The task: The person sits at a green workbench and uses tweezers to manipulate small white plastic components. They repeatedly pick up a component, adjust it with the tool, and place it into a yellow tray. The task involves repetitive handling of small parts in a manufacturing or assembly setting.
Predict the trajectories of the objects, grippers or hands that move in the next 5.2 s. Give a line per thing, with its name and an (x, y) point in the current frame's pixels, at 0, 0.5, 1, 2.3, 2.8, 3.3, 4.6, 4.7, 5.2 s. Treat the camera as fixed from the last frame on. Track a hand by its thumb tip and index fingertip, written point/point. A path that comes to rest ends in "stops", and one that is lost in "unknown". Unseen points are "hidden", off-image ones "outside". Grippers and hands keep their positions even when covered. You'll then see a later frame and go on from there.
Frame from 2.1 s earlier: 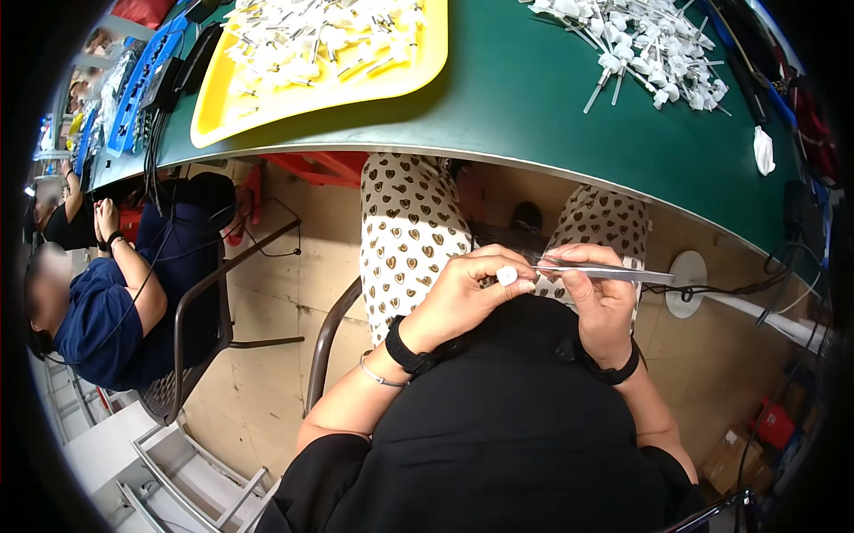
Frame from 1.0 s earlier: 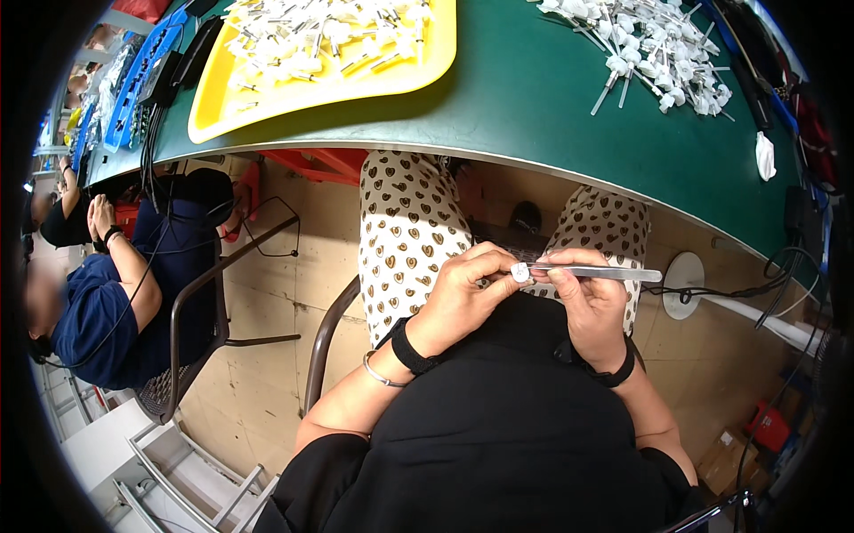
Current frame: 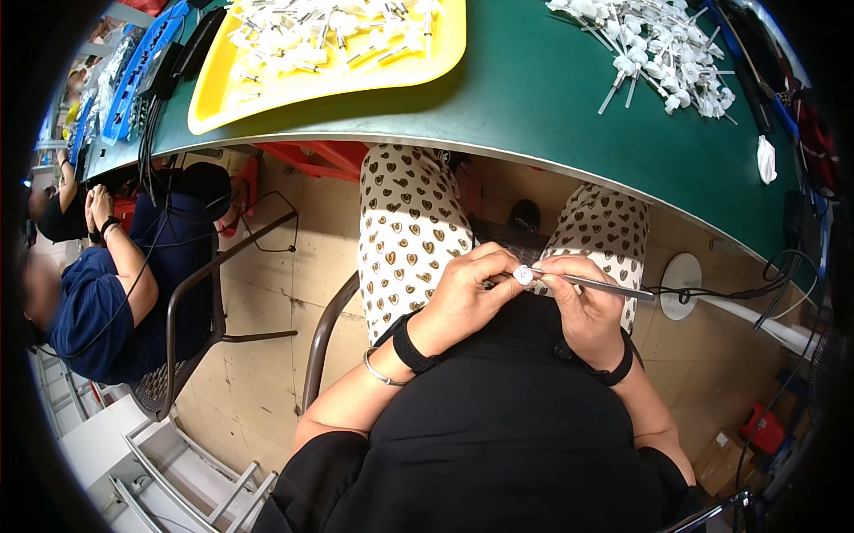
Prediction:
metal tweezers: (594, 284) (590, 274) (596, 285) (596, 284) (591, 281) (597, 288) (594, 281) (595, 279) (622, 291)
white plastic component with stem: (523, 274) (522, 279) (524, 277) (527, 277) (527, 280) (525, 276) (526, 280) (526, 282) (495, 240)
left hand: (523, 281)/(522, 272) (523, 282)/(524, 274) (523, 283)/(524, 275) (527, 286)/(528, 275) (527, 289)/(526, 278) (522, 283)/(522, 273) (525, 285)/(525, 276) (526, 285)/(526, 276) (490, 231)/(494, 211)
right hand: (545, 276)/(544, 266) (542, 275)/(541, 269) (543, 281)/(545, 269) (545, 280)/(544, 273) (537, 281)/(538, 275) (547, 283)/(550, 266) (546, 278)/(546, 273) (547, 277)/(546, 273) (568, 285)/(578, 269)

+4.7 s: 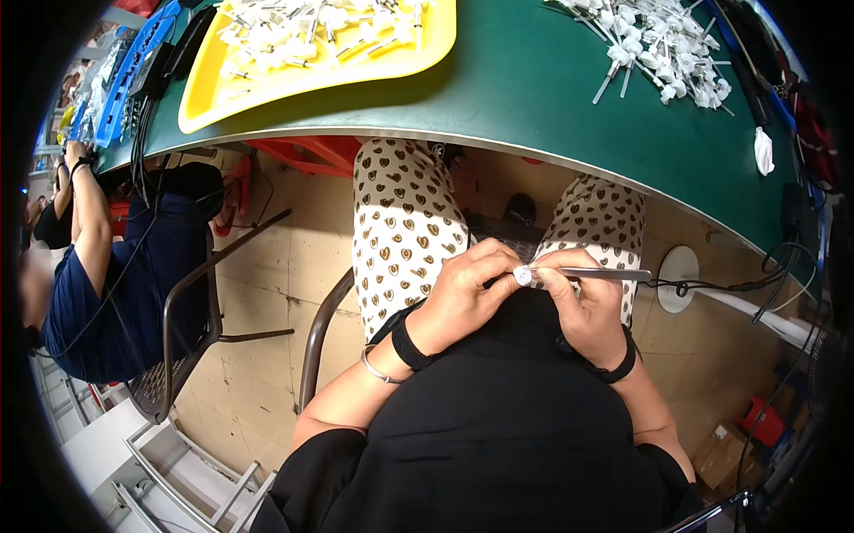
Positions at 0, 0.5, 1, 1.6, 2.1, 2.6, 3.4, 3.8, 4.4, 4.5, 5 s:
metal tweezers: (592, 272) (620, 284) (619, 281) (631, 280) (613, 278) (596, 272) stops
white plastic component with stem: (522, 276) (490, 233) hidden hidden hidden hidden hidden hidden hidden hidden hidden
white plastic component with stem: (618, 57) (618, 57) (608, 75) (591, 104) (519, 254) (521, 263) stops
left hand: (522, 279)/(522, 270) (484, 224)/(488, 203) (615, 80)/(594, 57) (588, 131)/(576, 120) (515, 267)/(526, 250) (516, 271)/(522, 257) (517, 276)/(525, 261) stops
right hand: (543, 271)/(543, 267) (565, 278)/(574, 262) (566, 277)/(575, 265) (582, 274)/(588, 263) (560, 277)/(563, 253) (543, 266)/(543, 254) (545, 265)/(542, 259) stops

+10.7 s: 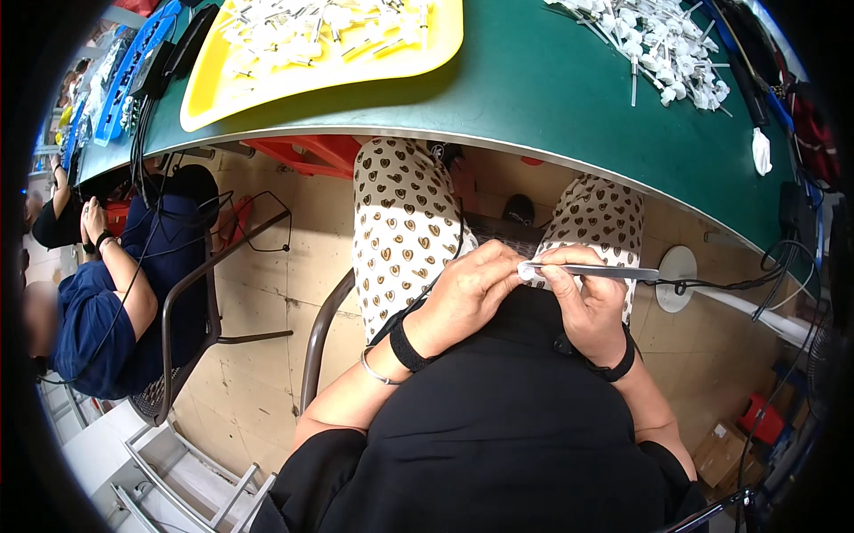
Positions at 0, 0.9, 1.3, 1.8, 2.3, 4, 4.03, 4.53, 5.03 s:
metal tweezers: (595, 269) (597, 276) (597, 276) (600, 279) (617, 275) (629, 272) (629, 273) (602, 269) (593, 264)
white plastic component with stem: hidden hidden hidden hidden hidden (538, 243) (529, 256) (517, 263) (517, 265)
left hand: (520, 279)/(526, 265) (521, 280)/(528, 268) (521, 281)/(527, 269) (521, 283)/(530, 270) (521, 274)/(531, 262) (545, 247)/(557, 222) (536, 266)/(546, 245) (518, 270)/(515, 262) (516, 270)/(514, 265)
right hand: (544, 268)/(543, 261) (542, 271)/(541, 268) (544, 270)/(543, 267) (546, 276)/(547, 264) (567, 269)/(569, 255) (586, 268)/(587, 252) (587, 268)/(587, 251) (552, 266)/(551, 253) (544, 262)/(542, 252)

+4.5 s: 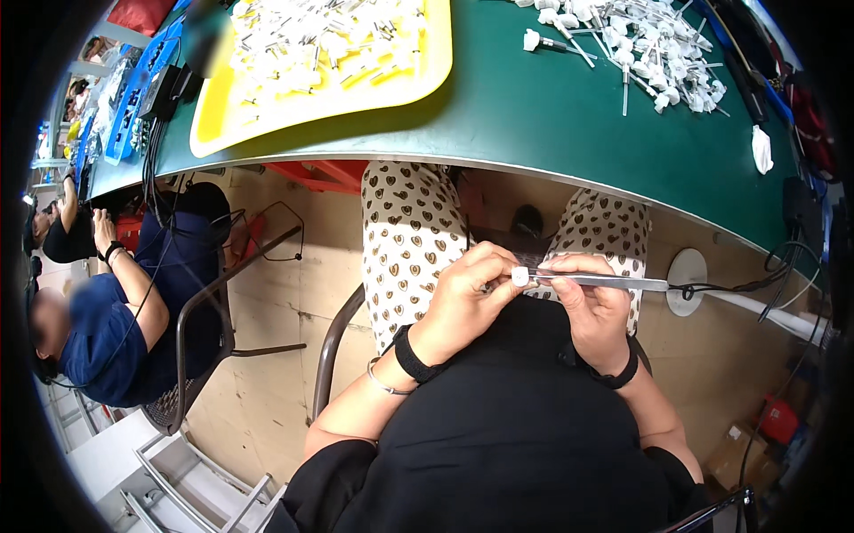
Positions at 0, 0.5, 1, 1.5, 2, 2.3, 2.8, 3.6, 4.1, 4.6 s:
right hand: (553, 278)/(552, 265) (546, 274)/(543, 265) (546, 273)/(541, 265) (548, 268)/(541, 264) (547, 268)/(541, 266) (544, 270)/(540, 270) (546, 275)/(543, 268) (538, 278)/(534, 276) stops

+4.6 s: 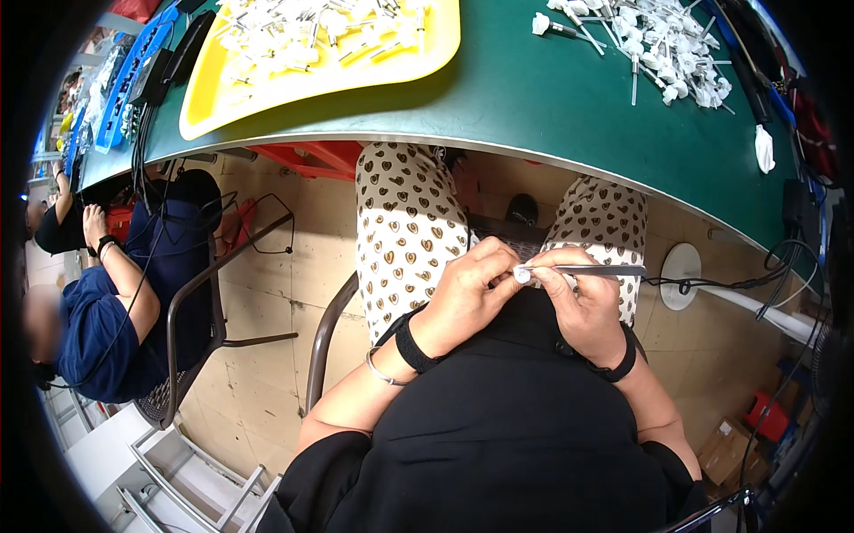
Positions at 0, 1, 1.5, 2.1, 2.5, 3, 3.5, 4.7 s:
metal tweezers: (588, 269) (590, 264) (590, 263) (594, 265) (591, 268) (612, 285) (611, 283) (619, 269)
white plastic component with stem: (544, 25) (544, 25) (544, 25) (544, 25) (544, 25) (544, 25) (544, 25) (520, 249)
left hand: (523, 280)/(518, 272) (520, 279)/(516, 272) (522, 278)/(515, 272) (521, 277)/(516, 272) (523, 278)/(518, 272) (519, 269)/(515, 262) outside (525, 274)/(527, 249)
right hand: (536, 271)/(534, 270) (543, 265)/(539, 260) (542, 264)/(540, 261) (547, 263)/(544, 262) (544, 267)/(542, 263) (557, 279)/(562, 263) (558, 280)/(567, 265) (576, 266)/(574, 250)

